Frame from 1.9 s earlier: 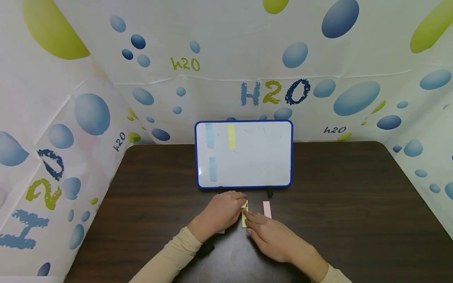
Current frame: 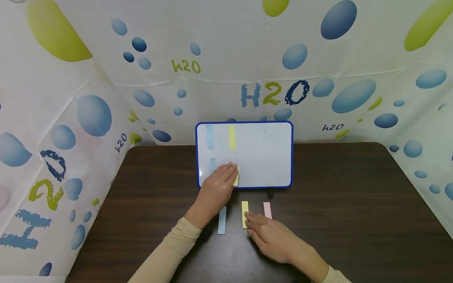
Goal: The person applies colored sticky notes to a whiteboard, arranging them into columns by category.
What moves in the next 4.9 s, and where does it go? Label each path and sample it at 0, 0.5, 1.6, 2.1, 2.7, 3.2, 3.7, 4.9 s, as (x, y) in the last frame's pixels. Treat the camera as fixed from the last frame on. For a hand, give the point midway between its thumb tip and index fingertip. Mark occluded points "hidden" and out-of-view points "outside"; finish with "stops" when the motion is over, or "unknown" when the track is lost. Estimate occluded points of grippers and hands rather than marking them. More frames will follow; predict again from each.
yellow sticky note: (236, 178) (235, 172) (234, 167) (235, 169) stops
left hand: (231, 175) (229, 169) (229, 164) (229, 167) (229, 168) (228, 170) (229, 173) (229, 175)

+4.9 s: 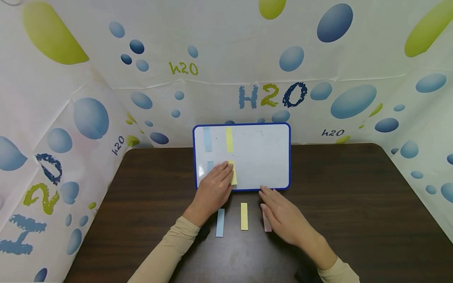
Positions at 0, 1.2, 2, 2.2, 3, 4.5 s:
left hand: (227, 177) (227, 179) (226, 182) (226, 183) (227, 183) (257, 222)
right hand: (255, 200) (269, 187) (269, 188) (269, 188) (271, 188) (263, 221)

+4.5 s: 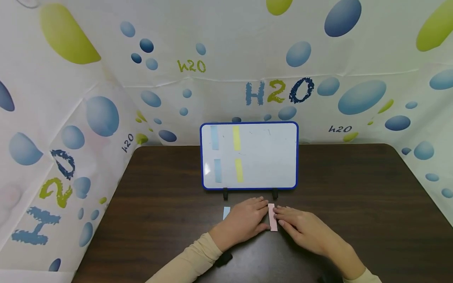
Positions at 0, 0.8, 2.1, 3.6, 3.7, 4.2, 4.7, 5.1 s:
pink sticky note: (273, 217) (273, 217) (273, 214) (274, 213) (274, 213) (272, 211) (271, 208) (270, 204)
left hand: (264, 216) (268, 218) (268, 216) (270, 210) (269, 211) (268, 208) (267, 205) (266, 203)
right hand: (270, 216) (269, 216) (271, 216) (266, 225) stops

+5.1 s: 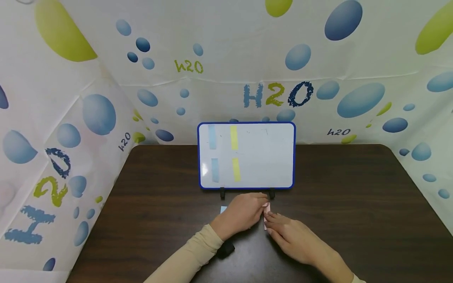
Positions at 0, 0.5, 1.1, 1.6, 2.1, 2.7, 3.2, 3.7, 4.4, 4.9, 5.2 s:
pink sticky note: (266, 205) (265, 201) (261, 192) (260, 184) (258, 176) (255, 165) (253, 155) (251, 143) (254, 137) stops
left hand: (262, 204) (261, 200) (256, 190) (254, 180) (251, 171) (249, 160) (247, 149) (245, 138) (246, 132) stops

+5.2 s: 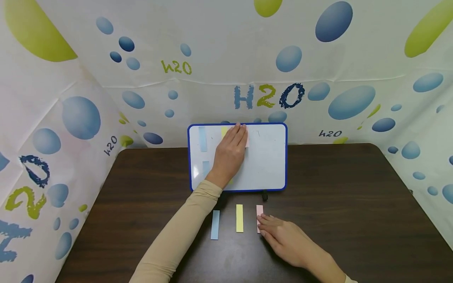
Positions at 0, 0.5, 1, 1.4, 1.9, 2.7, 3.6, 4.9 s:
left hand: (240, 135) (239, 136) (239, 136) (240, 136) (240, 136) (243, 141) (243, 152) (243, 158)
right hand: (253, 229) (253, 227) (260, 211) (267, 193) (268, 188) stops

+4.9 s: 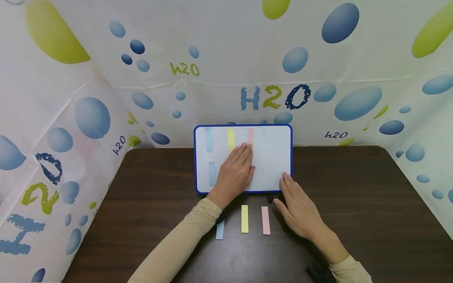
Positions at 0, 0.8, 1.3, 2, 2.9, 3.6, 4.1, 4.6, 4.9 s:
left hand: (248, 158) (254, 181) (259, 207) (263, 222) (262, 225) (261, 222) (257, 220) (259, 218) (261, 219)
right hand: (273, 189) (269, 198) (267, 212) (264, 221) (263, 224) (263, 227) stops

